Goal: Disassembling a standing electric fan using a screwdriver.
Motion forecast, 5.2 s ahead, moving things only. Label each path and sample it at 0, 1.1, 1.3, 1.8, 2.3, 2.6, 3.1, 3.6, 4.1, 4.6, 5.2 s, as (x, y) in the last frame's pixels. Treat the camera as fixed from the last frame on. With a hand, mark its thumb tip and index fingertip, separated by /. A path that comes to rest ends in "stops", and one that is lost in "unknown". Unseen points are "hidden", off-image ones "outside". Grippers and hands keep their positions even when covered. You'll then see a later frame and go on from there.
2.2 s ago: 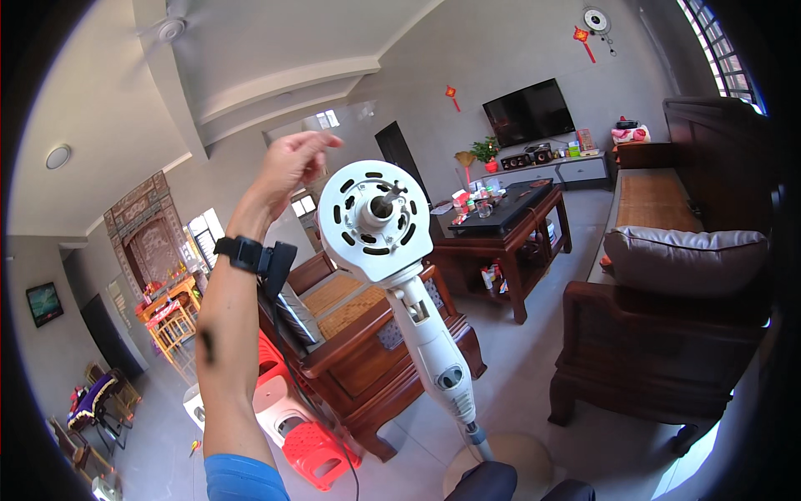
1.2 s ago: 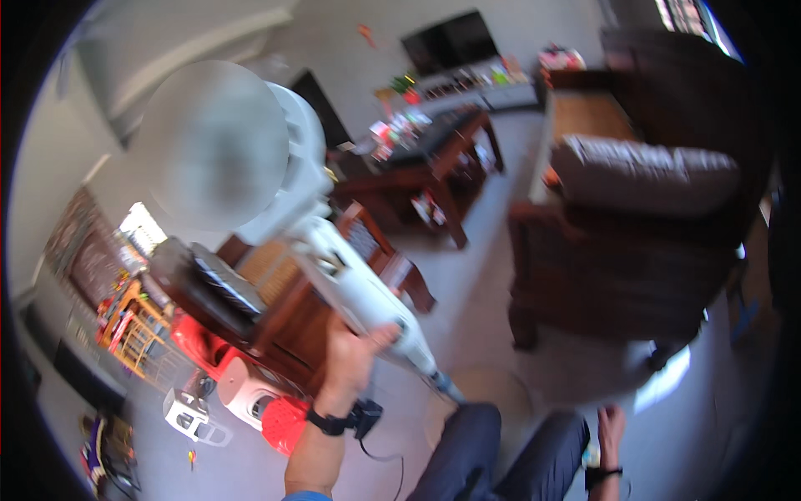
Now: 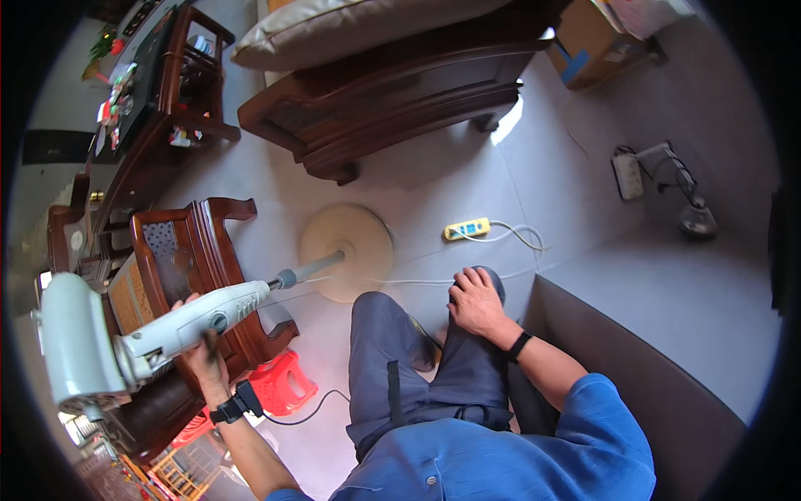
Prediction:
white standing fan without blades or guard: (169, 333) (189, 297) (189, 297) (189, 297) (189, 297) (189, 297) (189, 297) (208, 284) (237, 271) (241, 258) (251, 257)
left hand: (212, 328)/(180, 301) (196, 435)/(202, 418) (191, 449)/(194, 431) (133, 418)/(136, 402) unknown
right hand: (450, 306)/(456, 292) (258, 372)/(266, 355) (219, 368)/(225, 350) (213, 353)/(223, 334) (231, 350)/(242, 321) (260, 353)/(264, 329) (322, 358)/(329, 332) (442, 402)/(443, 375) (462, 407)/(464, 377) (477, 397)/(478, 370) (464, 394)/(463, 367)

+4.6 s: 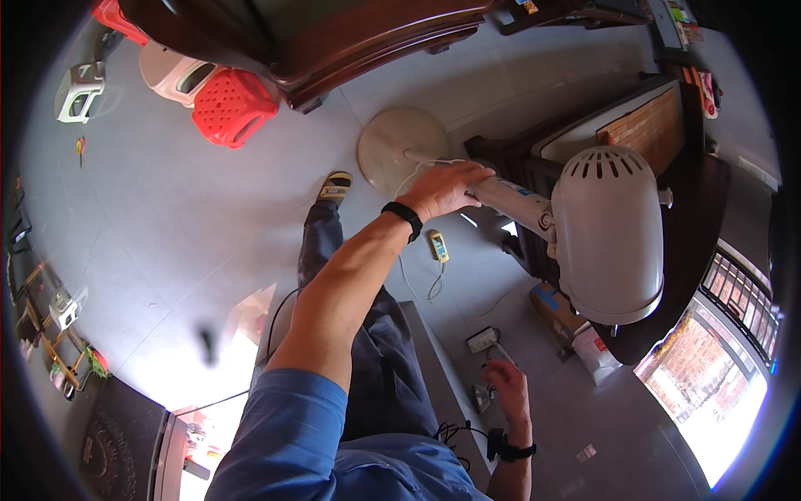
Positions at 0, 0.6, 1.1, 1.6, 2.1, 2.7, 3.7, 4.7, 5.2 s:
white standing fan without blades or guard: (517, 203) (510, 201) (520, 208) (528, 224) (537, 220) (522, 213) (526, 203) stops
left hand: (478, 204)/(491, 174) (470, 199)/(478, 165) (466, 202)/(462, 196) (472, 207)/(488, 172) (483, 213)/(496, 174) (434, 204)/(427, 173) (432, 219)/(426, 217) (443, 183)/(438, 179) (461, 216)/(468, 181)
right hand: (490, 375)/(489, 365) (489, 370)/(488, 359) (480, 359)/(479, 348) (492, 254)/(518, 234) (489, 209)/(531, 189) (483, 212)/(521, 191) (445, 297)/(450, 283) (462, 324)/(466, 313) (458, 310)/(463, 300)

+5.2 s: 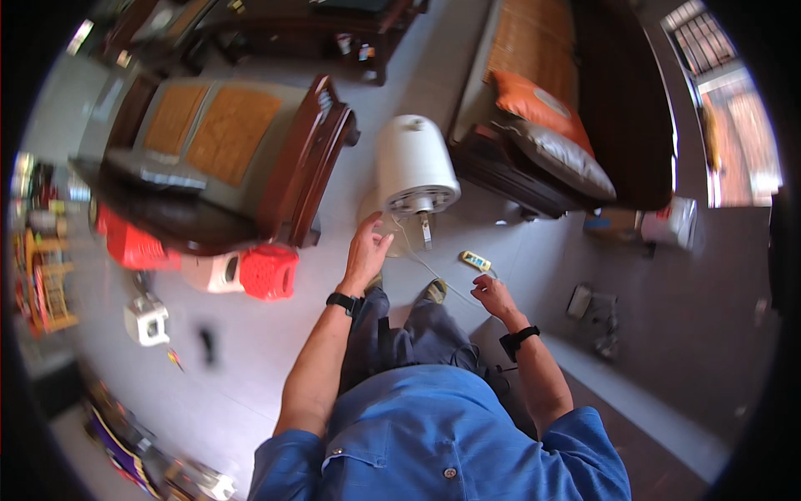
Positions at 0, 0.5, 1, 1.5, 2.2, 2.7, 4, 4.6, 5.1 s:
white standing fan without blades or guard: (414, 188) (402, 202) (399, 203) (384, 212) (413, 183) (409, 186) (392, 199) stops
left hand: (390, 235)/(379, 215) (401, 217)/(376, 208) (397, 211)/(375, 209) (386, 236)/(368, 228) (405, 125)/(407, 108) (416, 127)/(412, 115) (334, 153)/(328, 167) (435, 315)/(432, 312) (435, 286)/(432, 283)
right hand: (472, 292)/(475, 283) (471, 340)/(473, 334) (477, 341)/(476, 341) (493, 314)/(491, 313) (487, 231)/(487, 224) (503, 292)/(501, 289) (502, 312)/(502, 310) (484, 316)/(484, 317) (461, 288)/(461, 288)

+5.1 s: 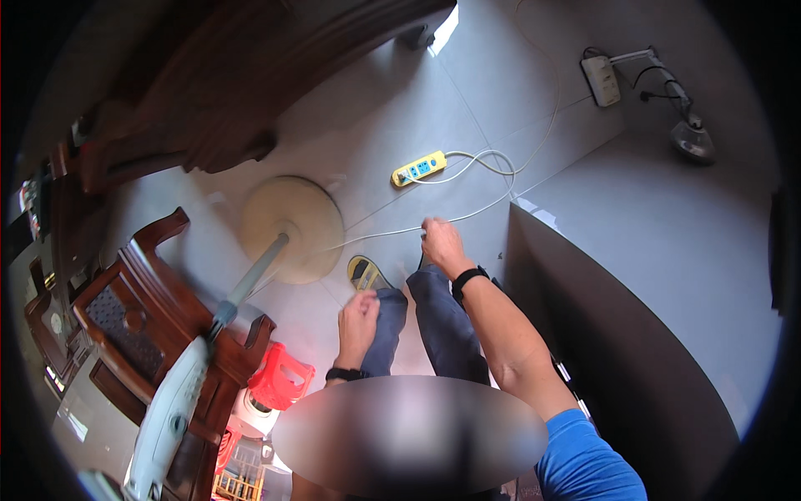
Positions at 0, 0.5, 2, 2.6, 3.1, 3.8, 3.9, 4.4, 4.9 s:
white standing fan without blades or guard: (169, 413) (169, 413) (169, 413) (166, 409) (150, 397) (238, 467) (263, 491) outside outside
white fan power cord with plug: (463, 217) (477, 212) (403, 348) (370, 358) (536, 354) (280, 273) (212, 313) (268, 471) outside
left hand: (377, 302)/(374, 296) (395, 185)/(392, 164) (273, 400)/(301, 395) (188, 444)/(160, 424) (171, 446)/(141, 410) (257, 498)/(239, 478) outside/(258, 497) outside outside
right hand: (426, 239)/(427, 235) (404, 174)/(410, 182) (429, 361)/(432, 349) outside outside (252, 497)/outside (223, 500)/outside outside outside

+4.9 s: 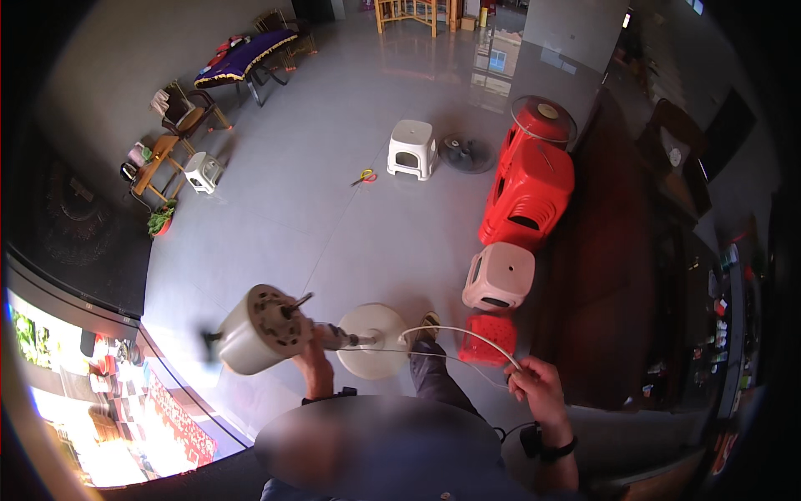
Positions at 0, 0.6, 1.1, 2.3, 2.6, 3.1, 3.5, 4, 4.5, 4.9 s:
white standing fan without blades or guard: (313, 334) (280, 232) (280, 192) (283, 213) (278, 190) (278, 215) (260, 207) (289, 195) (289, 200) (295, 187)
white fan power cord with plug: (494, 347) (439, 93) (383, 40) (261, 83) (251, 126) (278, 185) (279, 182) (275, 167) (286, 194) (310, 216)
left hand: (318, 328)/(302, 320) (272, 225)/(256, 230) (271, 188)/(260, 198) (280, 190)/(270, 202) (269, 166)/(255, 182) (292, 193)/(273, 212) (274, 196)/(264, 212) (293, 189)/(295, 201) (294, 187)/(295, 204) (299, 178)/(288, 198)
right hand: (515, 373)/(508, 374) (446, 108)/(440, 106) (391, 47)/(390, 49) (270, 77)/(270, 81) (256, 121)/(255, 125) (266, 186)/(266, 189) (285, 172)/(285, 176) (280, 155)/(281, 158) (288, 184)/(291, 187) (306, 205)/(305, 207)

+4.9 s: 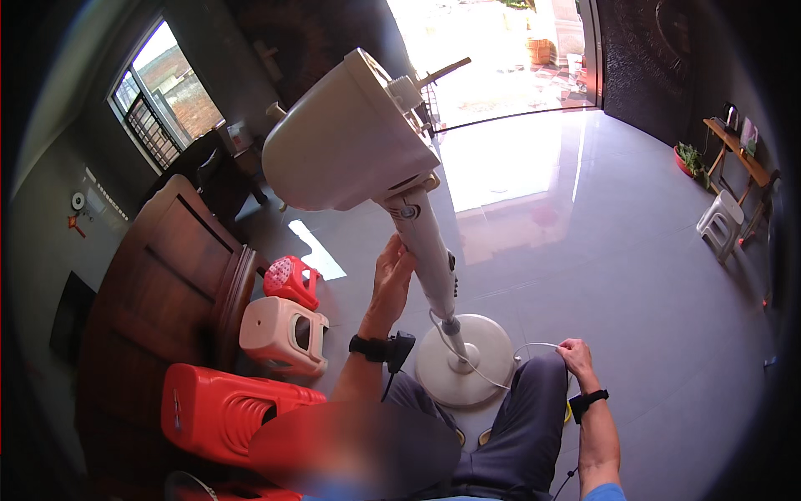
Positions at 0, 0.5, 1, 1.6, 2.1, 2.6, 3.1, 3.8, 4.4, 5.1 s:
white standing fan without blades or guard: (423, 244) (419, 237) (421, 236) (426, 242) (429, 254) (406, 258) (372, 267) (378, 286) (412, 283) (433, 268)
white fan power cord with plug: (544, 344) (559, 301) stops
left hand: (417, 252)/(418, 225) (412, 221)/(424, 199) (395, 218)/(429, 190) (401, 223)/(429, 194) (415, 267)/(440, 216) (409, 243)/(403, 211) (379, 264)/(367, 230) (376, 289)/(375, 249) (407, 280)/(413, 241) (441, 305)/(440, 262)
right hand: (560, 348)/(561, 348) (483, 309)/(490, 274) (415, 276)/(440, 230) (420, 293)/(451, 247) (420, 309)/(459, 263) (411, 315)/(424, 269) (393, 323)/(402, 280) (397, 332)/(410, 288) (417, 336)/(441, 293) (421, 336)/(459, 296)

